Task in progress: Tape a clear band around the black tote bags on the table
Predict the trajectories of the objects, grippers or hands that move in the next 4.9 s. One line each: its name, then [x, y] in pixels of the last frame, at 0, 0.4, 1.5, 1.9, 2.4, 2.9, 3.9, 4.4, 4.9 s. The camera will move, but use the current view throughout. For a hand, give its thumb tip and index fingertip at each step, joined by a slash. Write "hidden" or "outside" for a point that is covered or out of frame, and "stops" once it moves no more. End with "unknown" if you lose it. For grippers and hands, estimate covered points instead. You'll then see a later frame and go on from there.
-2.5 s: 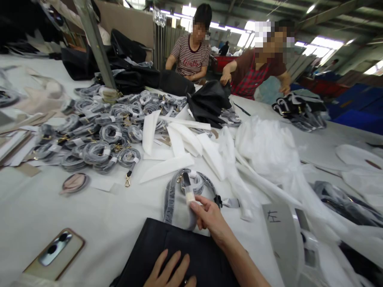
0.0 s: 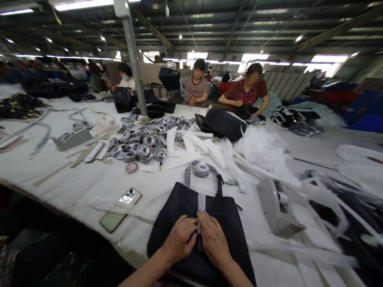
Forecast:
black tote bag: [199, 238] [199, 230] [199, 236] stops
clear plastic band: [129, 212] [129, 214] [174, 216] [174, 220] [191, 228] [195, 228] [200, 233] stops
left hand: [192, 235]/[199, 230] [147, 215]/[146, 216] [190, 220]/[192, 207] [188, 216]/[189, 205] [197, 226]/[202, 212] [199, 233]/[211, 216] [201, 234]/[213, 219] [208, 240]/[222, 231] [232, 265]/[242, 245]
right hand: [204, 229]/[195, 214] [195, 229]/[195, 212] [198, 231]/[196, 214] [197, 234]/[197, 213] [204, 245]/[197, 226] [204, 249]/[198, 227] [237, 239]/[233, 245] [240, 239]/[237, 247] [243, 240]/[241, 249]

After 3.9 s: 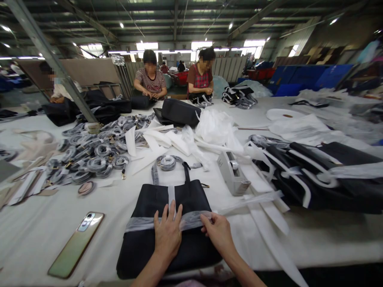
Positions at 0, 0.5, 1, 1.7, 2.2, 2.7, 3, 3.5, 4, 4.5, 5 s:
left hand: [174, 223]/[182, 205] [181, 226]/[190, 212] [204, 237]/[207, 216] [206, 237]/[210, 219] [204, 237]/[210, 220] unknown
right hand: [202, 214]/[200, 220] [205, 212]/[205, 220] [208, 212]/[208, 220] [221, 202]/[223, 211] [259, 187]/[253, 193] unknown

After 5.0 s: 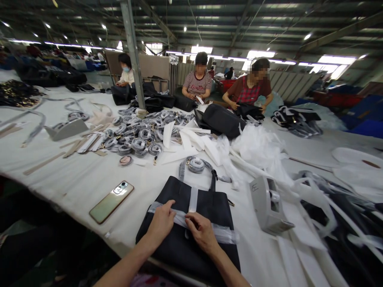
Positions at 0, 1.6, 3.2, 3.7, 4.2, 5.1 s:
clear plastic band: [190, 222] hidden hidden hidden [187, 226] [200, 226]
gray tape dispenser: [270, 205] [270, 205] [271, 210] [276, 212] [269, 209] [262, 201]
piece of clear adhesive tape: hidden hidden hidden [284, 224] [274, 225] [178, 214]
left hand: [173, 211]/[176, 201] [282, 240]/[281, 227] [285, 217]/[279, 216] [298, 238]/[282, 236] [281, 226]/[269, 236] [180, 217]/[172, 220]

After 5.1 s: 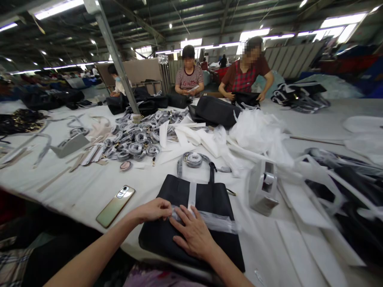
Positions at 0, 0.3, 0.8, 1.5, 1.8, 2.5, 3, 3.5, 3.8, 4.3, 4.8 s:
left hand: [175, 212]/[169, 216] [174, 214]/[169, 217] [174, 212]/[171, 216] [163, 210]/[164, 212] [163, 205]/[159, 207] [164, 210]/[162, 206] [160, 202]/[159, 204] [165, 199]/[163, 192] [160, 194]/[158, 187] [163, 196]/[156, 187] [158, 204]/[152, 203]
right hand: [175, 238]/[170, 218] [176, 236]/[170, 218] [179, 235]/[170, 221] [180, 232]/[171, 218] [180, 230]/[171, 218] [181, 230]/[171, 217] [180, 229]/[171, 217] [179, 230]/[171, 217] [179, 231]/[171, 216] [194, 235]/[189, 218] [236, 250]/[238, 233]

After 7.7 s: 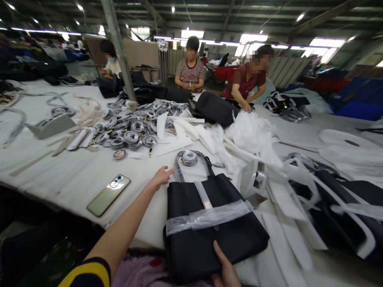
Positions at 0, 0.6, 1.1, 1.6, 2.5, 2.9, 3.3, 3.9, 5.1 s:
black tote bag: [209, 225] [177, 205] [177, 200] [172, 198] [172, 198] [172, 198] [172, 198] [172, 198] [180, 197]
clear plastic band: [208, 217] [180, 198] [181, 198] [178, 197] [173, 198] [164, 192] [164, 192] [175, 198] hidden
left hand: [173, 170]/[172, 170] [148, 185]/[149, 175] [154, 184]/[158, 180] [155, 191]/[159, 188] [156, 195]/[159, 190] [151, 191]/[153, 187] [157, 189]/[158, 188] [161, 192]/[160, 197] [151, 194]/[146, 184]
right hand: [214, 240]/[212, 237] [150, 228]/[144, 240] [177, 193]/[177, 185] [164, 187]/[164, 186] [157, 188]/[158, 191] [152, 183]/[159, 186] [152, 183]/[159, 188] [175, 165]/[174, 160] [238, 163]/[238, 161]

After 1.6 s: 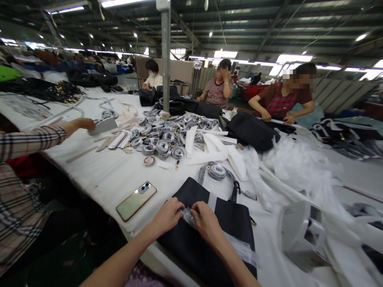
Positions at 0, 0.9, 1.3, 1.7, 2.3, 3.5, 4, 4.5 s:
black tote bag: [206, 231] [206, 231] [206, 231] [206, 231] [206, 231] [204, 226] [206, 217] [209, 223]
clear plastic band: [206, 229] [201, 228] [193, 219] [192, 218] [209, 232] hidden hidden hidden
white foam piece: [237, 163] [237, 163] [237, 163] [237, 163] [237, 163] [237, 163] [237, 160] [279, 196]
left hand: [181, 213]/[185, 211] [181, 217]/[184, 212] [178, 213]/[180, 208] [185, 213]/[184, 209] [189, 217]/[187, 222] [175, 213]/[170, 200] unknown
right hand: [192, 211]/[191, 210] [185, 211]/[185, 214] [182, 205]/[187, 209] [182, 205]/[187, 211] [217, 196]/[213, 187] [285, 206]/[282, 201] [238, 169]/[242, 166] [294, 218]/[282, 219]

